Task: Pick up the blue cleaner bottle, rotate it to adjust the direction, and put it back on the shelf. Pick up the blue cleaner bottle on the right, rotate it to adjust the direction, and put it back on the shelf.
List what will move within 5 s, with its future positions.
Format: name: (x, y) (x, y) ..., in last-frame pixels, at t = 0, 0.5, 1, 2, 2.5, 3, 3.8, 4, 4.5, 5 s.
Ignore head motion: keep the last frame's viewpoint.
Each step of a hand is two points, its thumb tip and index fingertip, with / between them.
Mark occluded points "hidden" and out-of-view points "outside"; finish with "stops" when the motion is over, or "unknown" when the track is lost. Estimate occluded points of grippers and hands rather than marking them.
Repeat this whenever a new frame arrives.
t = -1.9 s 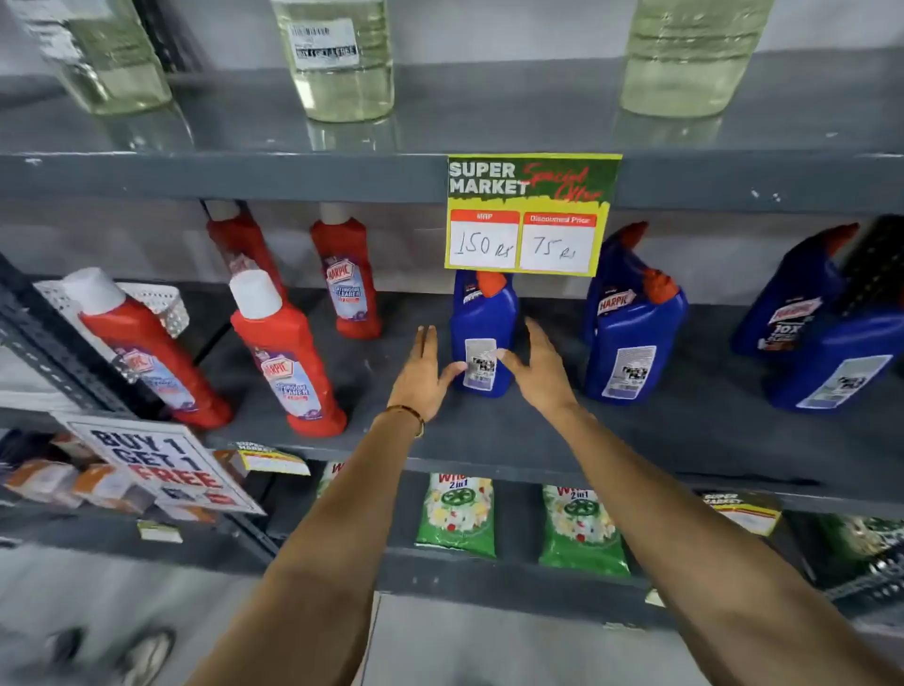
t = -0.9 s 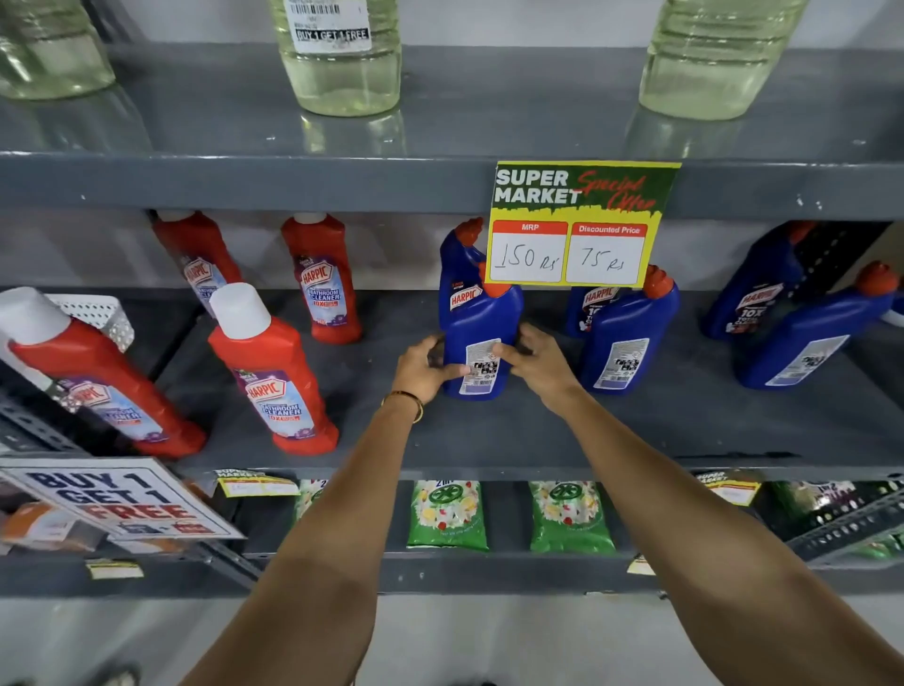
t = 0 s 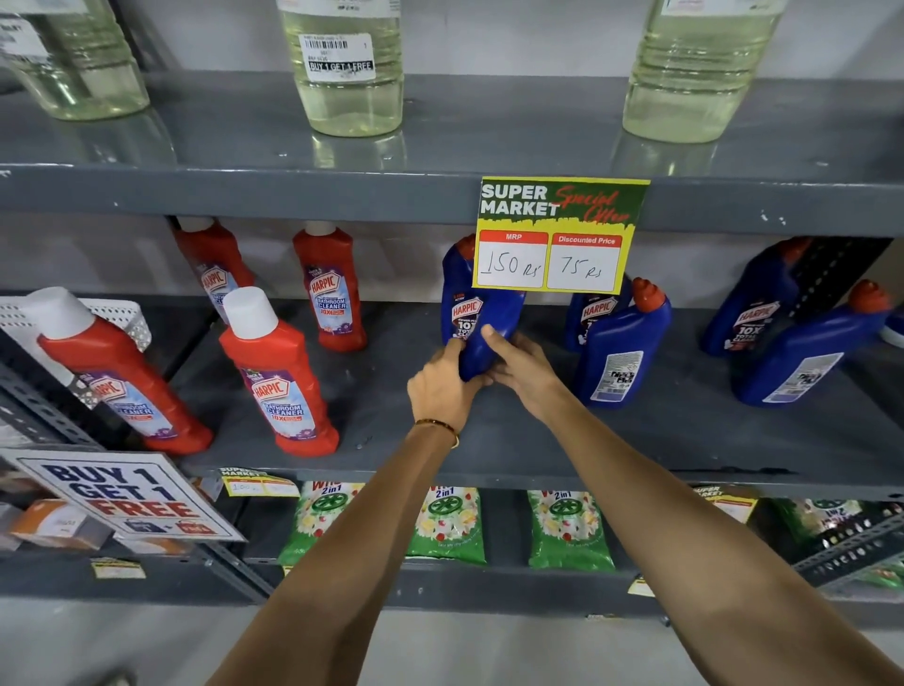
blue Harpic cleaner bottle: (489, 332) (482, 360) (472, 359) (471, 369) stops
blue Harpic cleaner bottle: (621, 349) (621, 349) (621, 349) (621, 349) (621, 349) (628, 347) (654, 333) (653, 342) (656, 350) (639, 352)
left hand: (488, 371)/(460, 349) (468, 376)/(450, 351) (469, 393)/(449, 370) (484, 421)/(454, 420) (589, 400)/(550, 375) (614, 387)/(585, 352) (645, 374)/(608, 361) (647, 384)/(612, 363) (620, 373)/(629, 381) (618, 394)/(591, 379)
right hand: (482, 331)/(483, 328) (489, 341)/(489, 330) (490, 354)/(484, 322) (529, 384)/(538, 360) (643, 394)/(652, 381) (631, 364)/(627, 343) (630, 350)/(629, 325) (633, 347)/(636, 324) (650, 355)/(641, 327) (654, 366)/(648, 320)

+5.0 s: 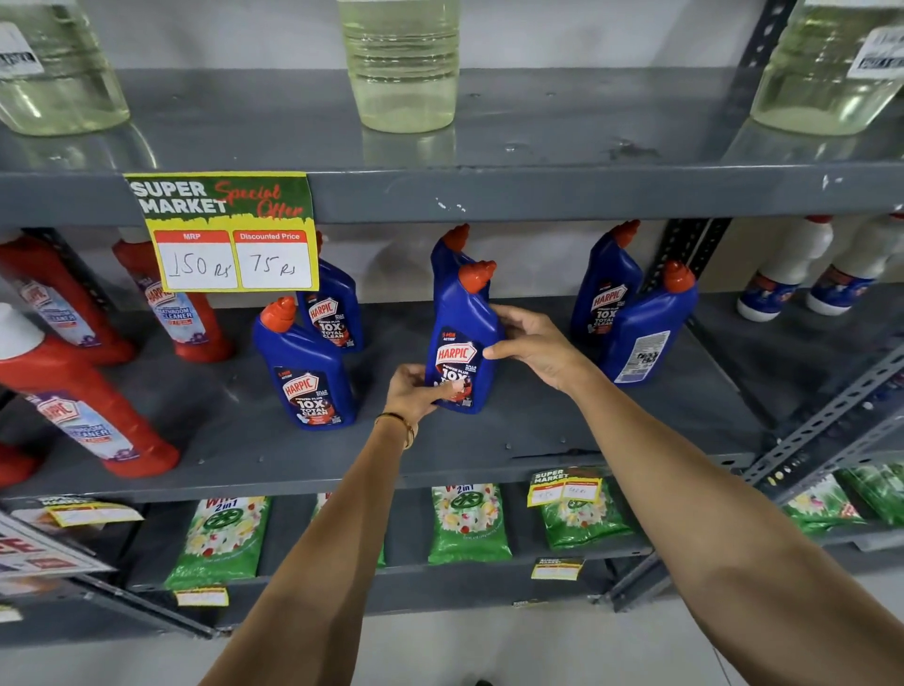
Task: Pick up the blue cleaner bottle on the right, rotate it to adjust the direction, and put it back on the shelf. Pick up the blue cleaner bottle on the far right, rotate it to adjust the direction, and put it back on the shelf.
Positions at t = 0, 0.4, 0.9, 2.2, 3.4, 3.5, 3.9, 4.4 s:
blue Harpic cleaner bottle: (463, 344) (460, 361) stops
blue Harpic cleaner bottle: (647, 331) (647, 331) (647, 331) (641, 330) (668, 333) (671, 335) (655, 329) (641, 344)
left hand: (460, 386)/(435, 373) (462, 407)/(439, 388) (462, 401)/(437, 414) (644, 363)/(612, 337) (639, 354)/(655, 361) (640, 358)/(654, 364) (659, 363)/(621, 352) (643, 382)/(605, 366)
right hand: (482, 357)/(475, 312) (483, 371)/(470, 326) (500, 371)/(512, 333) (651, 336)/(655, 325) (681, 338)/(664, 306) (687, 340)/(663, 305) (683, 334)/(672, 292) (667, 350)/(655, 310)

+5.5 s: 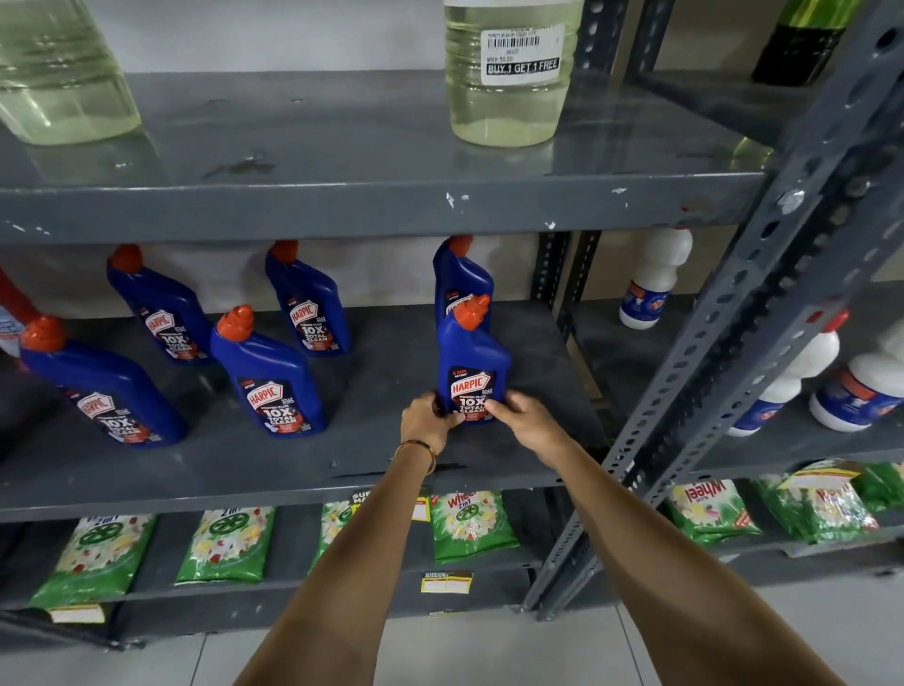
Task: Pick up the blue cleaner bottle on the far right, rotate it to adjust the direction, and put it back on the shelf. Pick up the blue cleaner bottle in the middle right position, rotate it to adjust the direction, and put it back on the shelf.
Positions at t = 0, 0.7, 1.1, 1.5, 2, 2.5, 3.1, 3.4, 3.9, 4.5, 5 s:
blue Harpic cleaner bottle: (268, 380) (268, 380) (268, 380) (268, 380) (268, 380) (268, 380) (268, 380) (268, 380) (276, 381) (286, 406) (285, 411)
blue Harpic cleaner bottle: (473, 368) (479, 404) stops
left hand: (464, 415)/(449, 406) (457, 458)/(446, 442) (465, 454)/(450, 434) (465, 451)/(450, 432) (464, 450)/(450, 432) (398, 457)/(380, 429) (248, 451)/(225, 423) (257, 432)/(239, 406) (271, 426)/(270, 417) (271, 450)/(273, 434) (268, 456)/(270, 438)
right hand: (483, 403)/(483, 396) (491, 442)/(493, 441) (493, 441)/(496, 436) (492, 436)/(494, 428) (493, 436)/(495, 429) (487, 453)/(501, 449) (336, 447)/(349, 460) (295, 429)/(339, 411) (302, 419)/(320, 399) (310, 448)/(327, 436) (304, 453)/(322, 440)

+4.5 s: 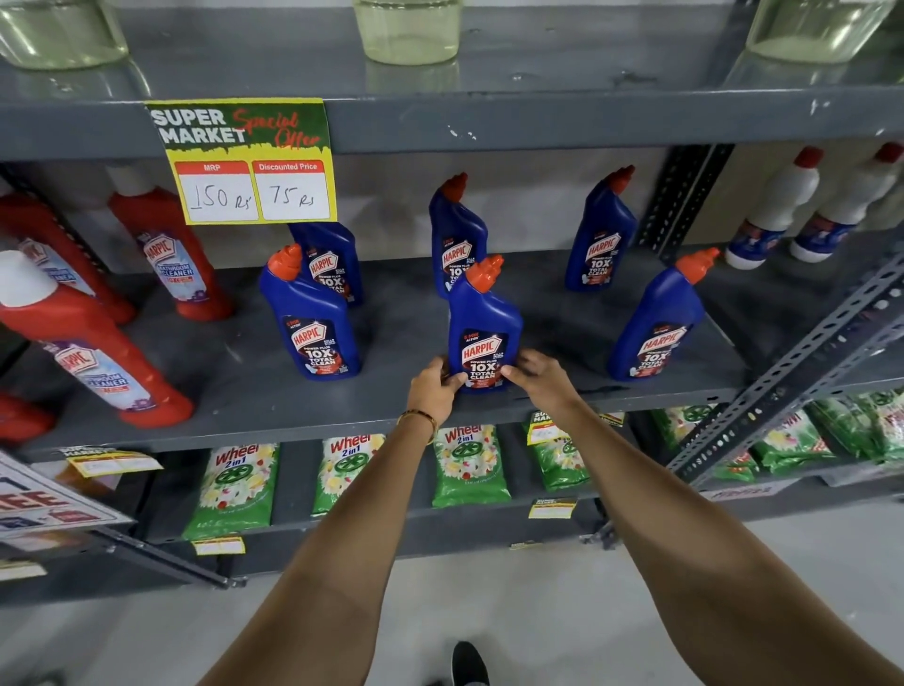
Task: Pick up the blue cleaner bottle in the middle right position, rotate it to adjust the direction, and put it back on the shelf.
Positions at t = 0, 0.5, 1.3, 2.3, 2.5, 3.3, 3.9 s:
blue Harpic cleaner bottle: (311, 322) (311, 322) (311, 322) (313, 319) (311, 324) (308, 353) (305, 355)
left hand: (466, 374)/(455, 362) (467, 378)/(455, 365) (371, 398)/(361, 385) (305, 369)/(301, 351) (306, 370)/(303, 356) (301, 397)/(293, 385) (299, 398)/(290, 385)
right hand: (500, 372)/(504, 363) (500, 375)/(504, 365) (483, 401)/(498, 401) (331, 362)/(345, 344) (332, 366)/(346, 349) (335, 397)/(348, 379) (338, 396)/(347, 376)

